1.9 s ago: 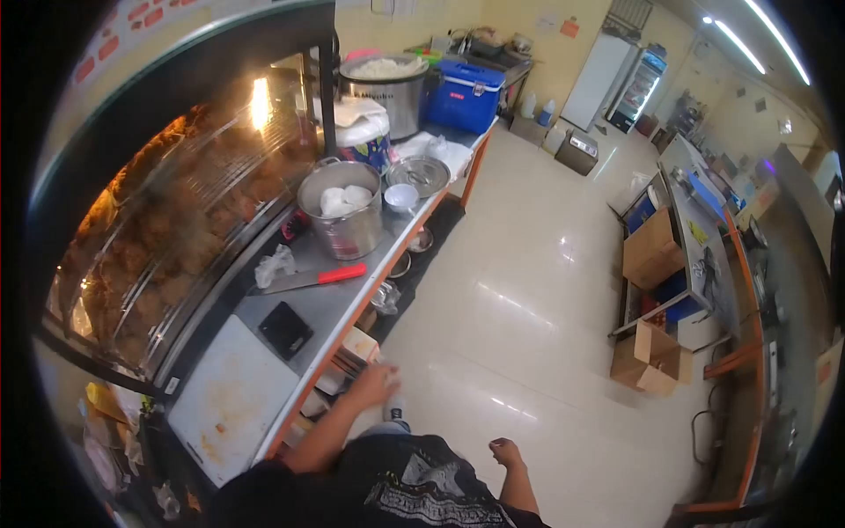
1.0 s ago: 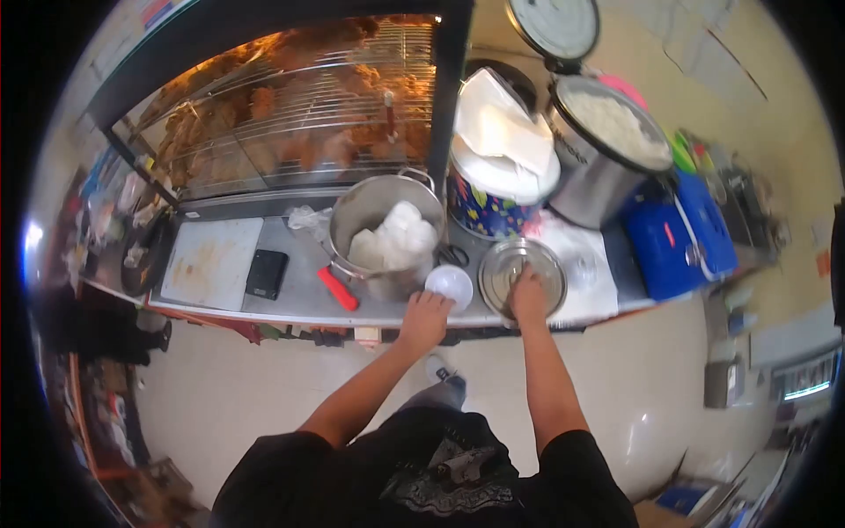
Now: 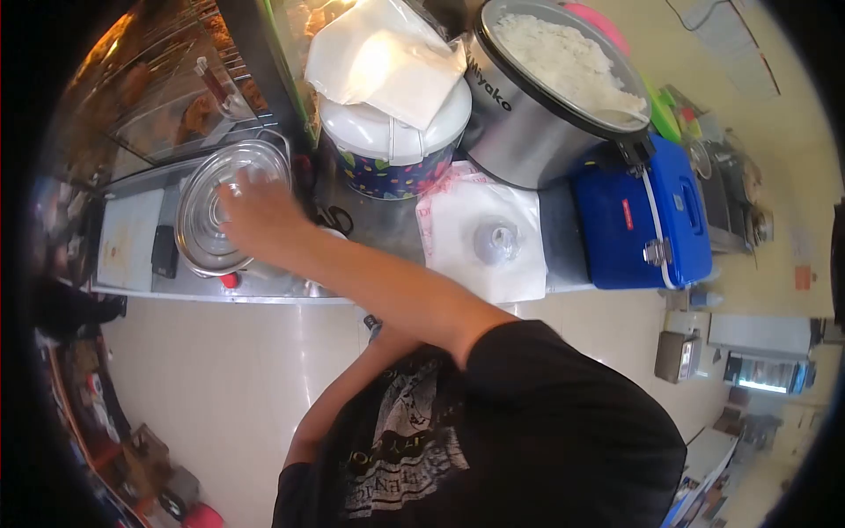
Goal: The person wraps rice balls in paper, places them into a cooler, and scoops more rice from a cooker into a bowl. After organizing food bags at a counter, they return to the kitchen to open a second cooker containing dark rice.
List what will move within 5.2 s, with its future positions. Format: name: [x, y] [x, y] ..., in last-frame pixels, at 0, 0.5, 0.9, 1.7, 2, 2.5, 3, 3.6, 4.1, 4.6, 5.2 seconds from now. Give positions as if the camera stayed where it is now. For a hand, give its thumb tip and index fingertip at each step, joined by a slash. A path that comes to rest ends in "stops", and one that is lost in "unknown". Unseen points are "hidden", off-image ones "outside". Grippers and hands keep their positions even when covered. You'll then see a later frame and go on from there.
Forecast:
plastic-covered rice mold: [496, 240] [497, 238] [499, 241] [572, 236] stops
rice ball with white paper wrapper: hidden hidden hidden [504, 244] [504, 243] [509, 244] [497, 260] [485, 269] [492, 263] [493, 274] [496, 275]
left hand: [436, 320]/[436, 303] [466, 304]/[470, 283] [472, 302]/[474, 286] [475, 309]/[474, 298] [476, 305]/[472, 299] [472, 282]/[475, 273] [445, 281]/[445, 273] [494, 304]/[512, 285] [491, 305]/[507, 281] [473, 283]/[492, 269] [487, 295]/[496, 280]
right hand: [235, 219]/[235, 199] [488, 244]/[496, 223] [511, 247]/[515, 244] [546, 292]/[549, 275] [543, 302]/[543, 291] [541, 289]/[541, 279] [536, 283]/[534, 281] [497, 220]/[498, 203] [514, 240]/[511, 232] [508, 309]/[503, 277] [506, 301]/[505, 273]

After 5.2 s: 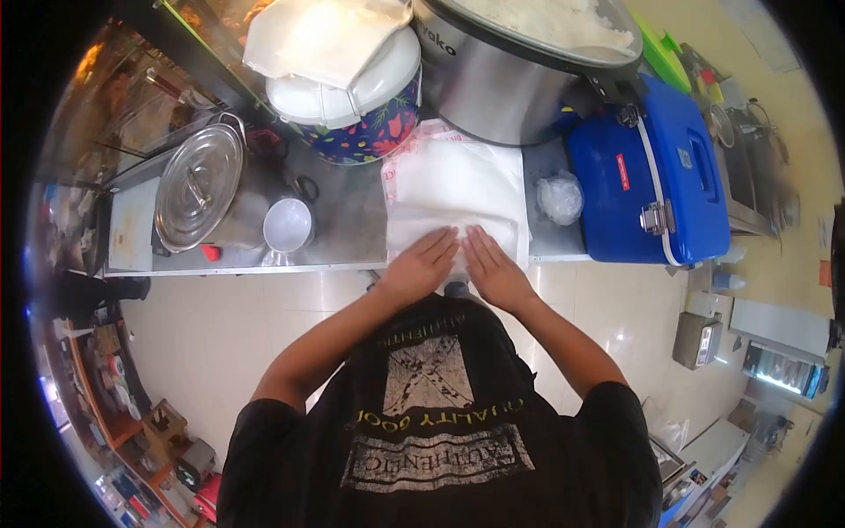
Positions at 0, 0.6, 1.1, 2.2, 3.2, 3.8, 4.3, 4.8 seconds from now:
rice ball with white paper wrapper: [458, 240] [461, 231] [461, 233] [514, 239] [572, 243] [702, 227] [673, 233] [665, 238]
blue cooler lid with white underside: [692, 172] [692, 172] [692, 172] [692, 172] [694, 171] [746, 181] [746, 192] [746, 188]
left hand: [445, 262]/[454, 246] [435, 243]/[435, 223] [435, 240]/[431, 234] [474, 233]/[474, 220] [576, 256]/[569, 213] [694, 227]/[710, 225] [664, 227]/[681, 236] [660, 227]/[671, 237]
right hand: [474, 270]/[470, 238] [492, 243]/[491, 222] [485, 242]/[489, 236] [496, 269]/[541, 198] [697, 226]/[713, 195] [803, 210]/[808, 203] [803, 208]/[805, 199] [802, 204]/[801, 196]

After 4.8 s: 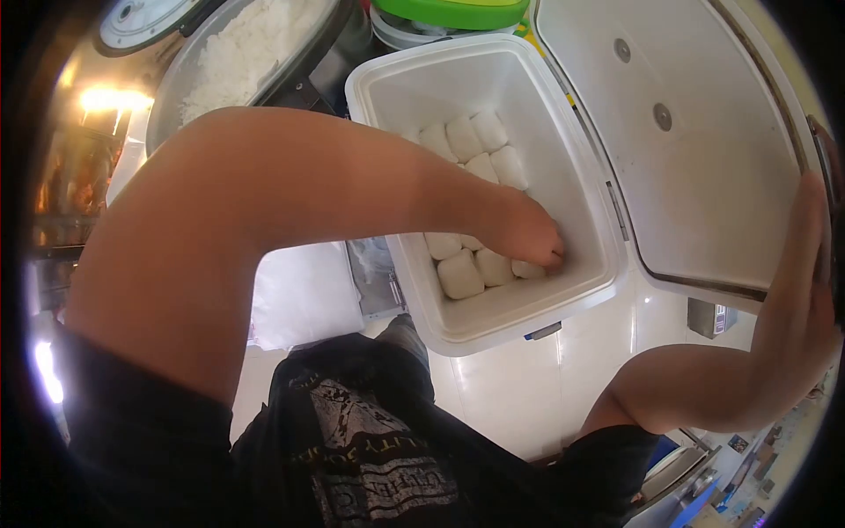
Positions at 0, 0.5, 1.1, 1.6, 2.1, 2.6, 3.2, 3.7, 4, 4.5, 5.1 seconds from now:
rice ball with white paper wrapper: [531, 264] [530, 182] [558, 180] [534, 182] hidden hidden [508, 224] [521, 242] hidden hidden hidden
blue cooler lid with white underside: [673, 139] [676, 101] stops
left hand: [515, 250]/[544, 260] [500, 184]/[553, 167] [487, 217]/[524, 215] [477, 232]/[483, 230] [446, 249]/[474, 233] [410, 259]/[442, 222] [338, 253]/[367, 203] [380, 239]/[405, 192] [377, 231]/[406, 175] [452, 202]/[465, 192] [488, 238]/[500, 219]
right hand: [819, 174]/[812, 138] [524, 220]/[563, 152] [555, 200]/[583, 130] [521, 209]/[523, 174] [512, 210]/[526, 181] [508, 218]/[507, 195] [535, 235]/[513, 198] [542, 257]/[521, 215] [533, 263]/[528, 238] [514, 258]/[509, 234] [520, 260]/[517, 247]

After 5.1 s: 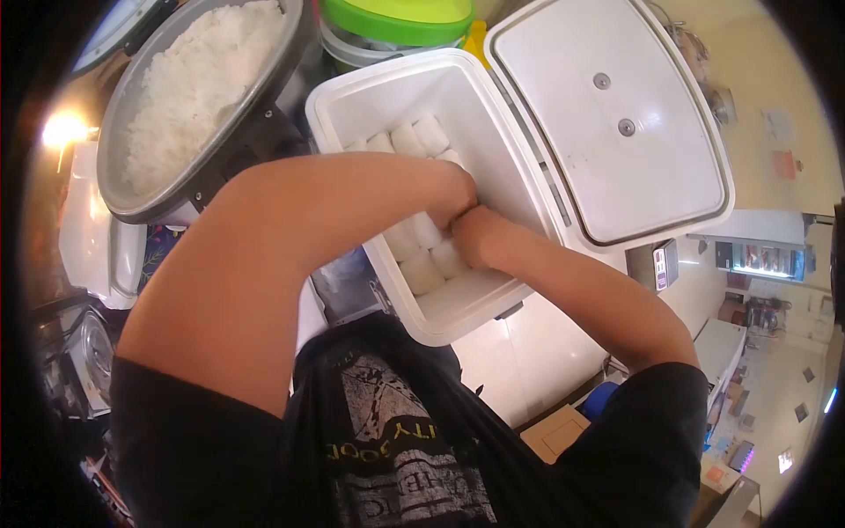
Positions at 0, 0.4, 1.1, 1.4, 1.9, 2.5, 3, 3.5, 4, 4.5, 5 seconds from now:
left hand: [441, 236]/[449, 217] [472, 234]/[469, 226] [484, 205]/[485, 201] [446, 212]/[448, 212] [413, 204]/[405, 204] [215, 380]/[208, 328] [216, 447]/[206, 386] [224, 454]/[202, 388] [260, 395]/[246, 348] [411, 332]/[347, 245] [408, 325]/[352, 241]
right hand: [472, 252]/[467, 240] [462, 264]/[443, 229] [452, 257]/[442, 218] [481, 237]/[481, 220] [463, 222]/[460, 201] [463, 253]/[475, 230] [484, 248]/[481, 231] [464, 229]/[465, 221] [433, 214]/[440, 220] [433, 209]/[437, 214] [435, 217]/[438, 219]

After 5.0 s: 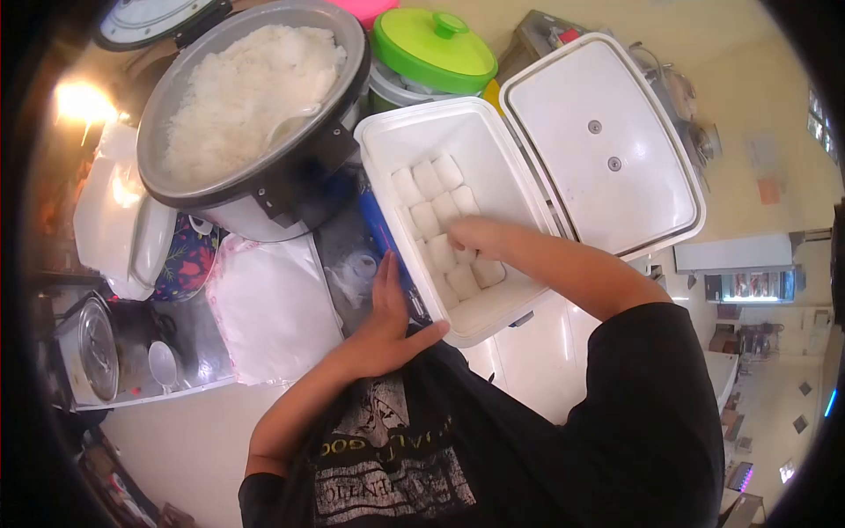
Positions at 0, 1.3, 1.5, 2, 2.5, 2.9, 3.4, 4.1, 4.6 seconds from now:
rice ball with white paper wrapper: [488, 271] [488, 271] [488, 271] [488, 271] [488, 271] [494, 272] [486, 272] [488, 273] [520, 237]
left hand: [440, 328]/[392, 254] [359, 318]/[357, 300] [361, 317]/[358, 295] [315, 342]/[310, 318] [408, 291]/[426, 267] [495, 283]/[502, 280] [491, 286]/[495, 280] [483, 290]/[502, 275] [526, 237]/[526, 215]
right hand: [455, 243]/[457, 245] [715, 339]/[714, 295] [665, 331]/[654, 278] [526, 237]/[523, 204] [582, 296]/[574, 245] [628, 352]/[619, 309] [621, 343]/[608, 307] [606, 336]/[592, 308] [602, 329]/[607, 288]

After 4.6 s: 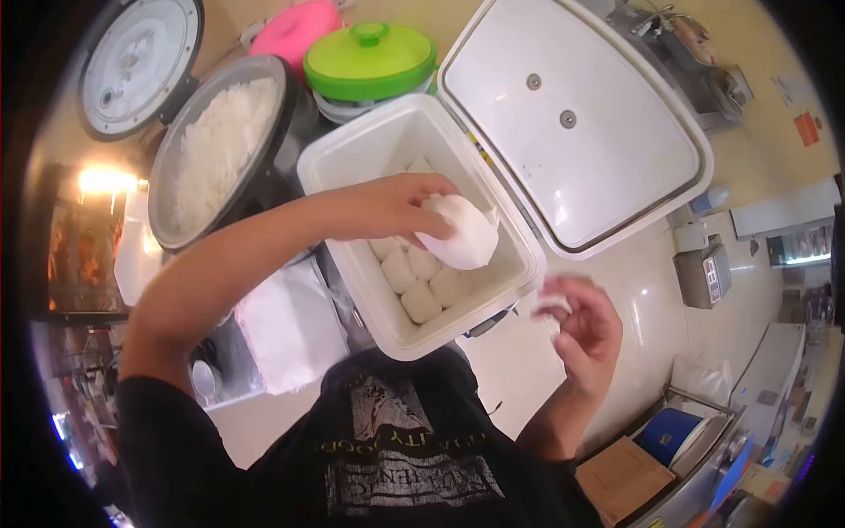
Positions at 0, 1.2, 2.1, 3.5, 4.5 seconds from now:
rice ball with white paper wrapper: [461, 232] [410, 211] [457, 221] [450, 236] [380, 240]
left hand: [448, 233]/[464, 207] [407, 235]/[409, 193] [445, 266]/[461, 262] [214, 402]/[224, 387] [252, 368]/[257, 322]
right hand: [557, 339]/[567, 282] [415, 211]/[419, 187] [451, 236]/[472, 215] [450, 242]/[461, 237] [369, 220]/[389, 216]

